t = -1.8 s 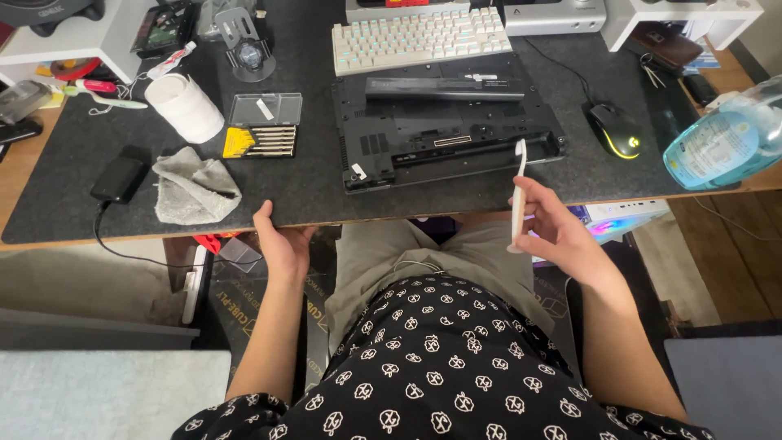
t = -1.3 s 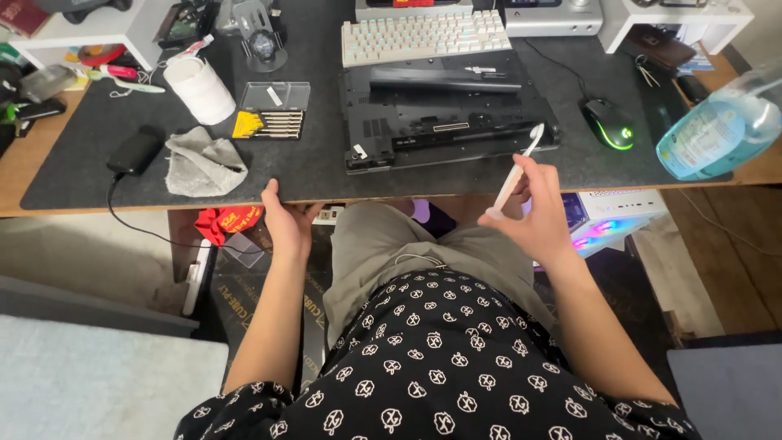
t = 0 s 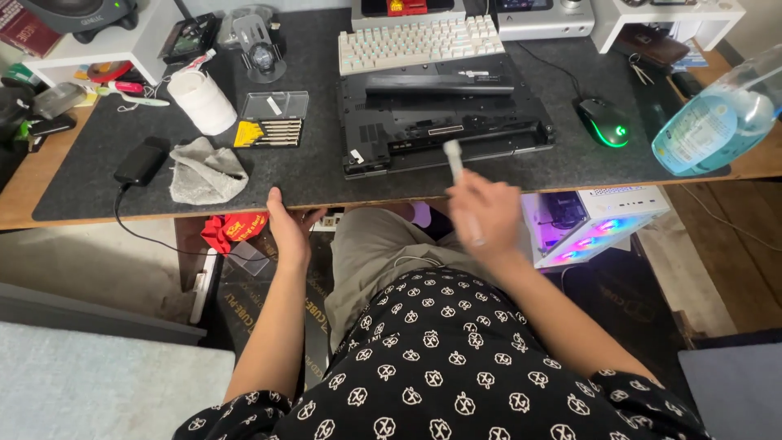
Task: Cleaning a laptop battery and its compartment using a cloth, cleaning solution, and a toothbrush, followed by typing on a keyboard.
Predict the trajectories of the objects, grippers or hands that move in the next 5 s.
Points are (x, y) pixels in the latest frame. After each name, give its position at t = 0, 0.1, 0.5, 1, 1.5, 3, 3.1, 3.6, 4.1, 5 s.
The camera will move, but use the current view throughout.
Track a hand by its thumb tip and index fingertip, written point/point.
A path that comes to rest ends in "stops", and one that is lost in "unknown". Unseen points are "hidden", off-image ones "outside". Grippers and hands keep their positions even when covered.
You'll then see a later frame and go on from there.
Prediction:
white and pink toothbrush: (463, 189) (434, 196) (517, 179) (515, 181) (493, 178) (547, 171) (516, 174) (489, 152) (481, 146) (443, 160)
left hand: (276, 185)/(296, 190) (293, 188)/(315, 195) (341, 201)/(344, 235) (403, 204)/(377, 168) (384, 200)/(371, 160) stops
right hand: (458, 196)/(448, 191) (435, 204)/(425, 201) (508, 185)/(501, 179) (510, 186)/(504, 182) (491, 186)/(481, 182) (533, 181)/(526, 170) (507, 184)/(502, 174) (480, 158)/(476, 154) (477, 150)/(471, 149) (441, 171)/(435, 171)

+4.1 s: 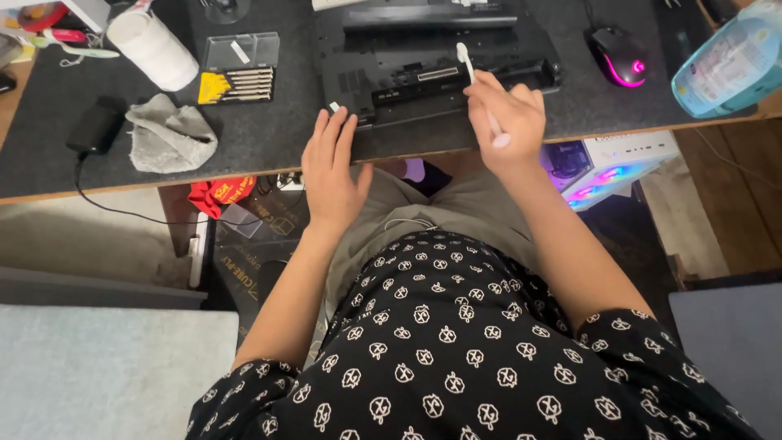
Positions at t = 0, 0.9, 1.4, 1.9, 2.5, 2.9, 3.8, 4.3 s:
white and pink toothbrush: (478, 92) (435, 110) (393, 123) (395, 120) (409, 128) (406, 146) (393, 156) (386, 145)
black RGB gaming mouse: (617, 56) (617, 56) (617, 56) (617, 56) (614, 57) (617, 59) (609, 58) (597, 56)
left hand: (366, 159)/(354, 116) (367, 159)/(353, 115) (373, 160)/(351, 114) (410, 157)/(414, 137) (427, 169)/(417, 162) (406, 180)/(410, 175) (394, 184)/(398, 168) (391, 179)/(396, 164)
right hand: (473, 97)/(466, 95) (432, 123)/(425, 123) (390, 129)/(382, 124) (406, 134)/(395, 80) (582, 51)/(610, 15) (595, 51)/(615, 22) (590, 56)/(601, 26) (572, 57)/(581, 35)

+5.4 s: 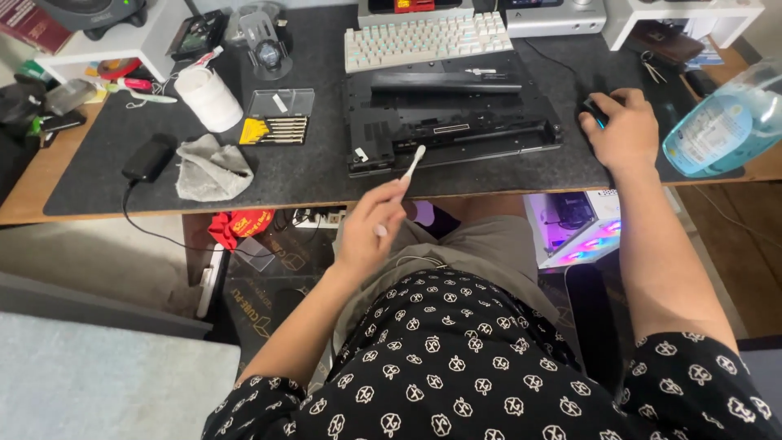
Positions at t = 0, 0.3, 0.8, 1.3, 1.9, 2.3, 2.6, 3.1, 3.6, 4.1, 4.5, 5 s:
white and pink toothbrush: (402, 187) (403, 187) (393, 187) (385, 179) (394, 185) (389, 183) (386, 185) (409, 199) (398, 195) (391, 184) (410, 203) (402, 197)
left hand: (395, 209)/(403, 197) (397, 209)/(405, 199) (383, 203)/(394, 208) (384, 202)/(386, 205) (405, 208)/(398, 203) (400, 205)/(397, 199) (403, 215)/(396, 202) (423, 225)/(416, 225) (416, 215)/(409, 215) (406, 208)/(402, 211) (421, 223)/(413, 227) (417, 220)/(410, 223)

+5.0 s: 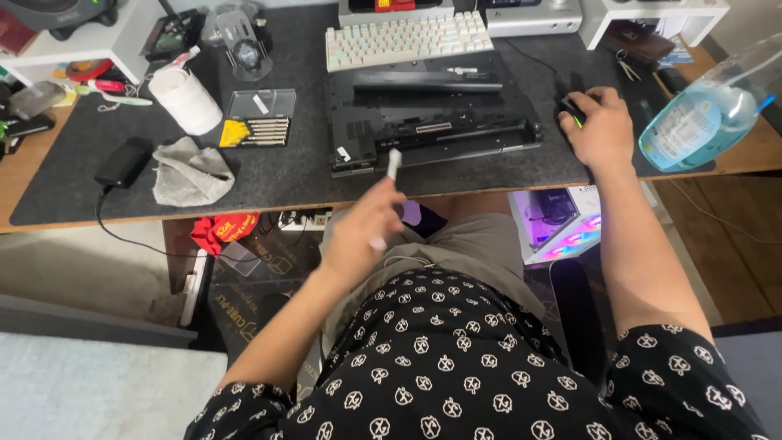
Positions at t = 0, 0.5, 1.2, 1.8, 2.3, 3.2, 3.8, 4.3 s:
white and pink toothbrush: (387, 196) (396, 198) (405, 193) (386, 251) (488, 290) (491, 291) (493, 292) (469, 275)
left hand: (403, 219)/(397, 222) (412, 226)/(405, 227) (417, 218)/(408, 216) (418, 368)/(410, 388) outside/(459, 439) outside outside (421, 439)/(447, 433)

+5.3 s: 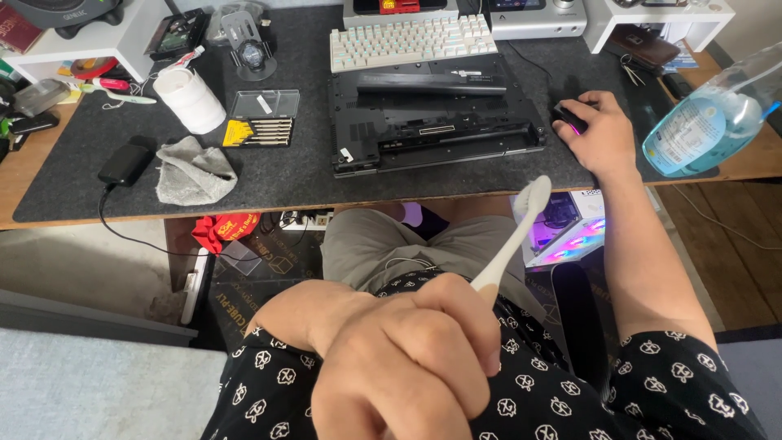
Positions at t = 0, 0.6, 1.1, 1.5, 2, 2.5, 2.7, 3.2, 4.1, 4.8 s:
white and pink toothbrush: (485, 284) (469, 249) (459, 239) (455, 236) (424, 202) (392, 167) (385, 169) (385, 172) (381, 177) (358, 138)
left hand: outside (464, 439)/(429, 412) (503, 386)/(512, 406) (488, 394)/(516, 400) (498, 350)/(483, 319) (455, 229)/(450, 232) (445, 218)/(445, 226) (446, 221)/(445, 229) (447, 212)/(445, 213) (428, 158)/(411, 158)
right hand: (559, 123)/(564, 103) (556, 124)/(559, 104) (556, 124)/(563, 102) (556, 124)/(563, 102) (557, 125)/(563, 103) (568, 118)/(579, 96) (565, 117)/(577, 96) (562, 115)/(574, 96) (569, 115)/(585, 91) (569, 115)/(581, 95)

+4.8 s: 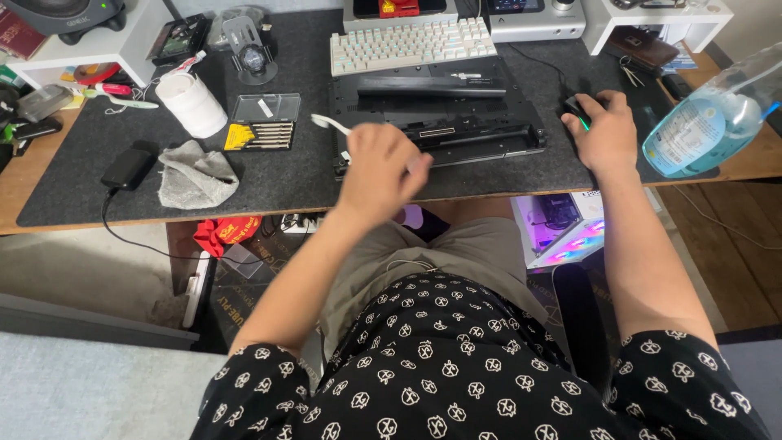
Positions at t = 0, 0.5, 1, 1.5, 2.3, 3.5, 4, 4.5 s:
white and pink toothbrush: (358, 141) (291, 134) (268, 140) (263, 146) stops
white mechanical keyboard: (412, 46) (412, 46) (412, 46) (411, 39) (404, 37) (424, 82) stops
left hand: (427, 159)/(411, 160) (340, 139)/(326, 160) (312, 157)/(309, 158) (349, 52)/(333, 57) (348, 32)/(329, 43) (370, 102)/(334, 85) (394, 109)/(351, 86) (393, 108)/(349, 81)
right hand: (568, 116)/(579, 96) (570, 117)/(579, 98) (567, 115)/(578, 95) (504, 54)/(518, 38) outside/(474, 21) (502, 82)/(520, 65) (430, 118)/(448, 76) (416, 124)/(428, 88)

